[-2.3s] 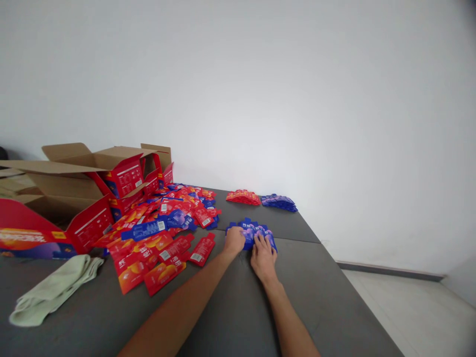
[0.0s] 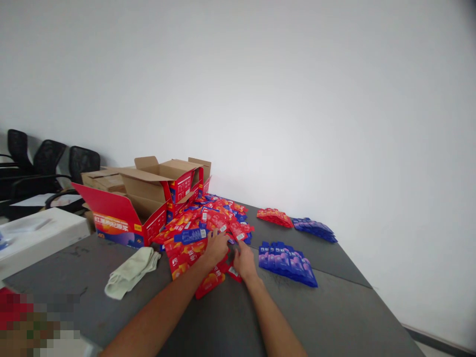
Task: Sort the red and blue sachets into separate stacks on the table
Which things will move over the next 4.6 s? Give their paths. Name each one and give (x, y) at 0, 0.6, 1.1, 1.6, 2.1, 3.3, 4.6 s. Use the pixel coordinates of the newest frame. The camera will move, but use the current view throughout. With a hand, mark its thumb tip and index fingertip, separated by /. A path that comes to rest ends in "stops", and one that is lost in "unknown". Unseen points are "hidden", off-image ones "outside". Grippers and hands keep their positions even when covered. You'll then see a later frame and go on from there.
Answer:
blue sachet: (232, 245) (251, 258) (256, 258) (261, 256) (262, 265) (280, 254) hidden
left hand: (226, 242)/(231, 241) (248, 248)/(250, 250) (254, 254)/(255, 257) (260, 273)/(259, 271) (262, 263)/(259, 272) (280, 268)/(282, 252) (287, 279)/(288, 260)
right hand: (238, 251)/(237, 241) (259, 253)/(258, 254) (260, 269)/(265, 280) (262, 271)/(266, 278) (271, 266)/(270, 279) (286, 265)/(285, 254) (295, 280)/(297, 259)

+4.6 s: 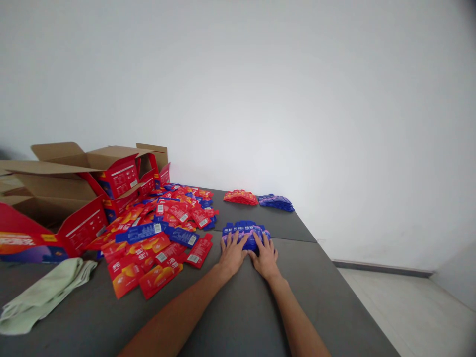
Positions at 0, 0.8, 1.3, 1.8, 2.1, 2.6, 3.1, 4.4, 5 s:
row of overlapping blue sachets: (246, 234) (251, 229) (263, 221) (277, 215) (280, 213) stops
red sachet: (199, 250) (199, 250) (199, 250) (199, 250) (199, 250) (199, 250) (199, 250) (208, 241) (219, 254)
left hand: (246, 253)/(248, 235) (248, 244)/(252, 230) (264, 233)/(266, 222) (279, 224)/(280, 215) (282, 222)/(283, 213) (283, 222)/(284, 211) (276, 227)/(277, 213) (210, 251)/(213, 243) (213, 246)/(214, 249)
right hand: (254, 251)/(255, 233) (259, 244)/(260, 229) (271, 234)/(272, 221) (284, 226)/(285, 214) (287, 223)/(288, 213) (288, 223)/(290, 210) (283, 229)/(287, 214) (225, 261)/(230, 240) (226, 255)/(227, 244)

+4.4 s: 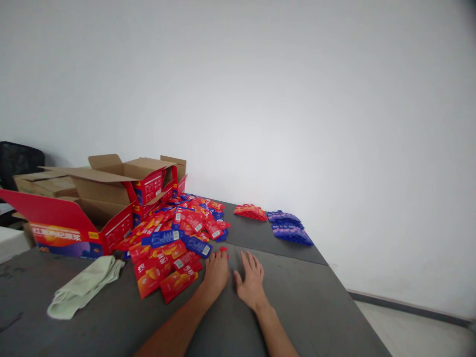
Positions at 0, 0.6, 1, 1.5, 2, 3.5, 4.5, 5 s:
red sachet: (222, 252) (233, 267) (237, 270) (234, 269) (237, 280) (245, 253) (259, 255) (259, 255)
left hand: (224, 262)/(227, 255) (228, 257)/(229, 260) (236, 260)/(235, 263) (234, 256)/(234, 260) (237, 261)/(235, 267) (238, 270)/(242, 259) (211, 261)/(210, 248) (194, 273)/(195, 270)
right hand: (239, 274)/(243, 254) (240, 268)/(241, 257) (246, 263)/(243, 269) (240, 268)/(242, 276) (244, 263)/(241, 273) (246, 270)/(242, 256) (232, 271)/(228, 260) (205, 281)/(200, 270)

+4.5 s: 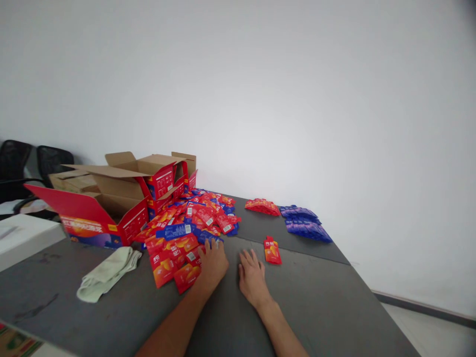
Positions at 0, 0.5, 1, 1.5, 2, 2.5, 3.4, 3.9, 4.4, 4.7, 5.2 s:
red sachet: (188, 276) (184, 274) (227, 277) (237, 268) (239, 274) (232, 261) (242, 258) stops
left hand: (222, 255)/(221, 242) (206, 266)/(207, 263) (233, 261)/(232, 253) (237, 252)/(237, 252) (241, 255)/(241, 261) (231, 245)/(228, 250) (241, 257)/(246, 261) (238, 254)/(244, 256) (243, 260)/(249, 260) (241, 257)/(247, 259) (242, 255)/(247, 257)
right hand: (244, 266)/(239, 255) (217, 275)/(212, 264) (240, 270)/(237, 259) (245, 258)/(242, 262) (248, 256)/(247, 264) (242, 259)/(237, 264) (246, 257)/(242, 254) (248, 257)/(243, 255) (250, 257)/(250, 264) (253, 255)/(252, 263) (248, 262)/(247, 258)

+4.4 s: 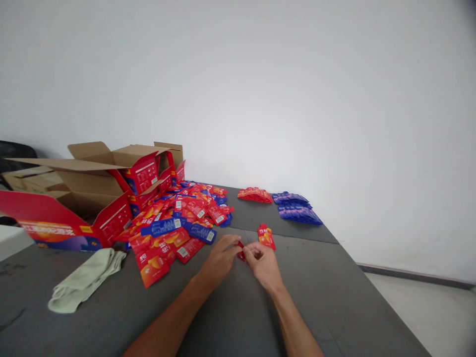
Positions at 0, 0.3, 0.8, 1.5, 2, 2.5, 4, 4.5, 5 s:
red sachet: (240, 251) (236, 249) (237, 249) (233, 274) (233, 262) (236, 242) (261, 234) stops
left hand: (237, 251)/(244, 250) (234, 248)/(241, 249) (235, 246)/(241, 247) (238, 250)/(237, 245) (237, 246)/(236, 251) (233, 243)/(230, 238) (264, 248)/(265, 241) (264, 246)/(266, 237) (219, 227)/(225, 219)
right hand: (244, 247)/(244, 254) (247, 245)/(247, 253) (242, 253)/(241, 249) (244, 250)/(248, 244) (247, 245)/(248, 254) (249, 253)/(246, 236) (271, 248)/(267, 240) (268, 247)/(267, 234) (229, 224)/(230, 219)

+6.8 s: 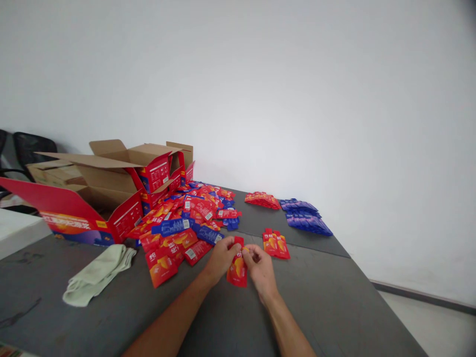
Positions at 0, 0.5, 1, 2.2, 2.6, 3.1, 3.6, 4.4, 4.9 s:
red sachet: (238, 265) (240, 245) (243, 256) (241, 268) (240, 261) (245, 253) (247, 249) (245, 240) (265, 243)
left hand: (241, 246)/(241, 251) (236, 235)/(237, 239) (239, 239)/(242, 244) (242, 248)/(243, 254) (240, 241)/(238, 250) (238, 242)/(238, 249) (240, 243)/(239, 252) (242, 252)/(244, 243) (258, 246)/(259, 240)
right hand: (246, 249)/(242, 251) (243, 254)/(237, 248) (248, 248)/(248, 245) (248, 248)/(248, 253) (250, 248)/(247, 256) (252, 248)/(250, 255) (255, 247)/(252, 255) (250, 255)/(244, 243) (277, 258)/(276, 246)

